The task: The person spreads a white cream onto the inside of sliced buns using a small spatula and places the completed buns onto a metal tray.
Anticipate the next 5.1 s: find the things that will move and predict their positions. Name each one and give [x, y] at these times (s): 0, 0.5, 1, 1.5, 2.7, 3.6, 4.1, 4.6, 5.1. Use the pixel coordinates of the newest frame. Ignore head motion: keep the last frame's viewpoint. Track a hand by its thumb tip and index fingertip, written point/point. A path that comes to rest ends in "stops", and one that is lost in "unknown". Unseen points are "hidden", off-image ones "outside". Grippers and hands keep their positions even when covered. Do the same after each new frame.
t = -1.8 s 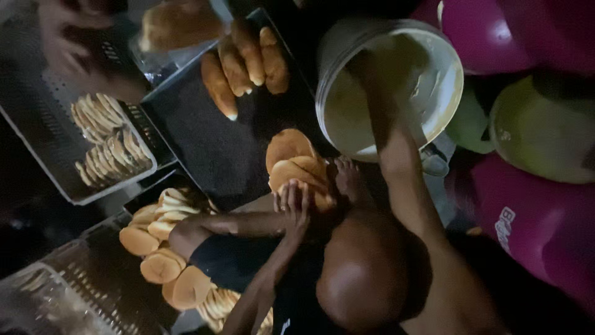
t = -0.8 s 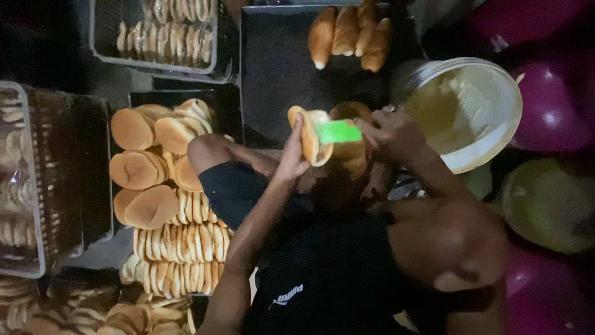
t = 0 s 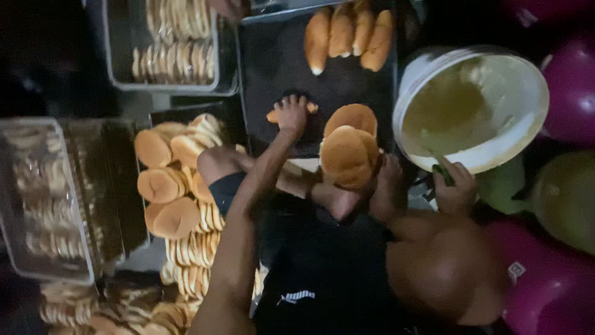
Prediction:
green spatula: [440, 168] [461, 127] [454, 126] [446, 125] [434, 140] [440, 135] [443, 134] [372, 158] [338, 168]
sliced golden bun: [291, 112] [313, 56] [308, 63] stops
sliced golden bun: [348, 156] [348, 156] [356, 155] [314, 147] [276, 108] [287, 64] stops
sliced golden bun: hidden hidden hidden [351, 158] [351, 158] [352, 167] [352, 169] [326, 169] [314, 162]
left hand: [300, 111]/[299, 97] [347, 86]/[326, 61] [364, 175]/[367, 142] [313, 140]/[319, 132] [281, 116]/[276, 100] [365, 186]/[351, 149] [362, 185]/[356, 158] [314, 147]/[340, 143] [295, 140]/[318, 144]
right hand: [435, 172]/[439, 156] [460, 136]/[460, 132] [464, 92]/[465, 92] [444, 139]/[443, 137] [434, 158]/[441, 146] [469, 115]/[469, 112] [458, 144]/[453, 133] [391, 169]/[388, 157] [364, 164]/[344, 156]

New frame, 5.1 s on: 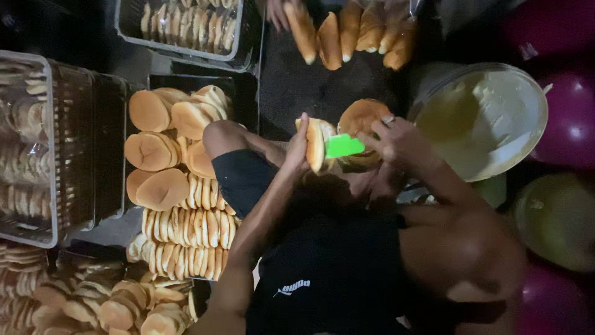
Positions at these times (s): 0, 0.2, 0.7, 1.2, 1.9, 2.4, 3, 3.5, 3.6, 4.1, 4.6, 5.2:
green spatula: [348, 145] [353, 126] [445, 134] [482, 141] [462, 145] [448, 147] [354, 141] [400, 133] [428, 137] [461, 167] hidden hidden
sliced golden bun: [317, 144] [319, 125] [281, 82] [286, 49] [310, 41] stops
sliced golden bun: [363, 123] [363, 123] [363, 123] [363, 123] [352, 132] [312, 138] [326, 140] [299, 119] [289, 101] [295, 103] [291, 51] [291, 51]
left hand: [304, 115]/[326, 124] [319, 124]/[331, 120] [291, 88]/[283, 73] [316, 65]/[308, 52] [371, 162]/[357, 145] [317, 116]/[322, 121] [312, 115]/[331, 121] [290, 117]/[304, 109] [292, 106]/[292, 100] [299, 106]/[299, 100] [345, 115]/[348, 88] [371, 170]/[369, 134]
right hand: [374, 144]/[356, 133] [378, 132]/[360, 116] [444, 156]/[449, 142] [485, 162]/[493, 152] [427, 140]/[428, 137] [460, 165]/[462, 157] [380, 146]/[368, 131] [421, 155]/[418, 136] [437, 161]/[438, 145] [458, 179]/[466, 169] [471, 138]/[473, 132] [438, 131]/[439, 129]

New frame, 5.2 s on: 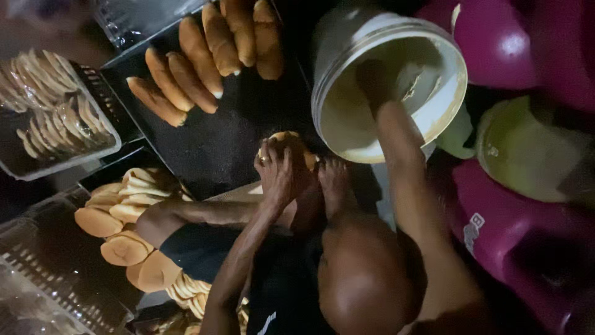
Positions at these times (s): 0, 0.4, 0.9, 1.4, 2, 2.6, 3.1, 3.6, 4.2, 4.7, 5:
green spatula: hidden hidden [300, 177] [246, 201] [305, 145] [373, 135] hidden hidden [380, 150] [263, 208] [253, 205]
white plastic bucket: [390, 93] [390, 93] [390, 93] [390, 93] [390, 93] [390, 93] [390, 93] [395, 127] [383, 132] stops
sliced golden bun: [286, 154] [258, 175] [262, 193] [234, 194] [186, 138] [157, 118] [147, 118] stops
sliced golden bun: hidden [285, 159] [285, 159] [285, 159] [285, 159] [285, 159] [283, 163] [284, 162] [263, 174] [245, 200] [240, 182]
left hand: [306, 176]/[284, 145] [273, 191]/[247, 159] [228, 182]/[254, 166] [213, 184]/[232, 174] [188, 142]/[184, 131] [163, 119]/[173, 119] [295, 201]/[292, 157] [292, 190]/[290, 169] [272, 188]/[263, 164] [223, 192]/[246, 180] [228, 185]/[239, 170]
right hand: [363, 88]/[364, 83] [359, 92]/[359, 87] [315, 186]/[311, 173] [267, 191]/[247, 191] [325, 157]/[314, 141] [376, 147]/[380, 138] [390, 89]/[395, 84] [374, 98]/[382, 98] [398, 162]/[398, 165] [287, 202]/[263, 199] [280, 192]/[253, 192]

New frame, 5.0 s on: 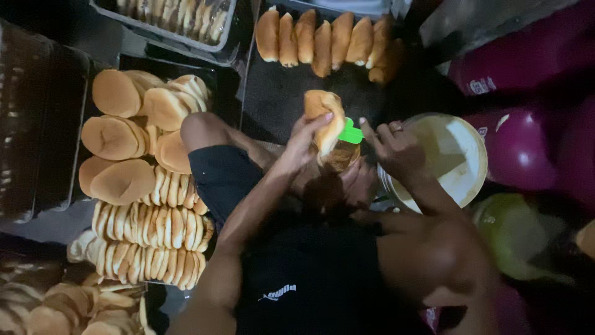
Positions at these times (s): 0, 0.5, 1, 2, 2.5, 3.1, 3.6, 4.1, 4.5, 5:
green spatula: [351, 133] [419, 141] [433, 179] [490, 218] [501, 224] [473, 181] [449, 164] [428, 149] [414, 139] [353, 142]
white plastic bucket: [433, 164] [433, 164] [433, 164] [430, 171] [453, 164] [442, 144] stops
sliced golden bun: [324, 121] [283, 90] [266, 91] [276, 81] stops
sliced golden bun: [342, 156] [342, 156] [342, 156] [342, 156] [342, 156] [342, 156] [347, 146] [335, 126] [322, 134] [333, 137]
left hand: [323, 112]/[334, 109] [278, 84]/[289, 77] [270, 84]/[270, 84] [439, 108]/[427, 129] [441, 132]/[460, 98] [367, 146]/[368, 118] [343, 170]/[357, 139] [346, 138]/[333, 121] [309, 109]/[325, 113] [322, 109]/[340, 115]
right hand: [384, 134]/[366, 119] [424, 165]/[428, 151] [426, 186]/[430, 184] [471, 223]/[460, 222] [477, 228]/[464, 227] [464, 204]/[462, 202] [431, 145]/[432, 147] [412, 141]/[413, 141] [431, 151]/[429, 147] [374, 152]/[365, 133]

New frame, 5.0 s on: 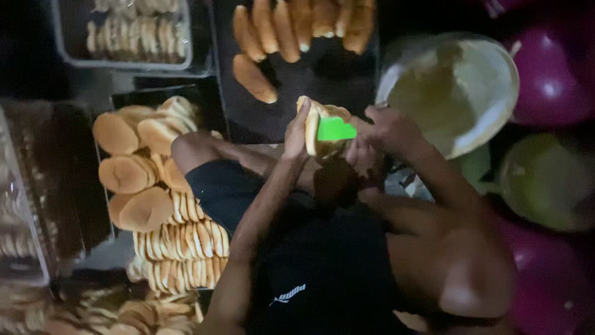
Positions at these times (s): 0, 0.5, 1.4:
green spatula: [338, 129] [342, 136] [434, 136]
sliced golden bun: [321, 127] [294, 120] [312, 75]
left hand: [302, 101]/[323, 102] [290, 106]/[304, 103] [317, 89]/[319, 86]
right hand: [363, 134]/[348, 117] [370, 136]/[355, 122] [428, 143]/[435, 134]

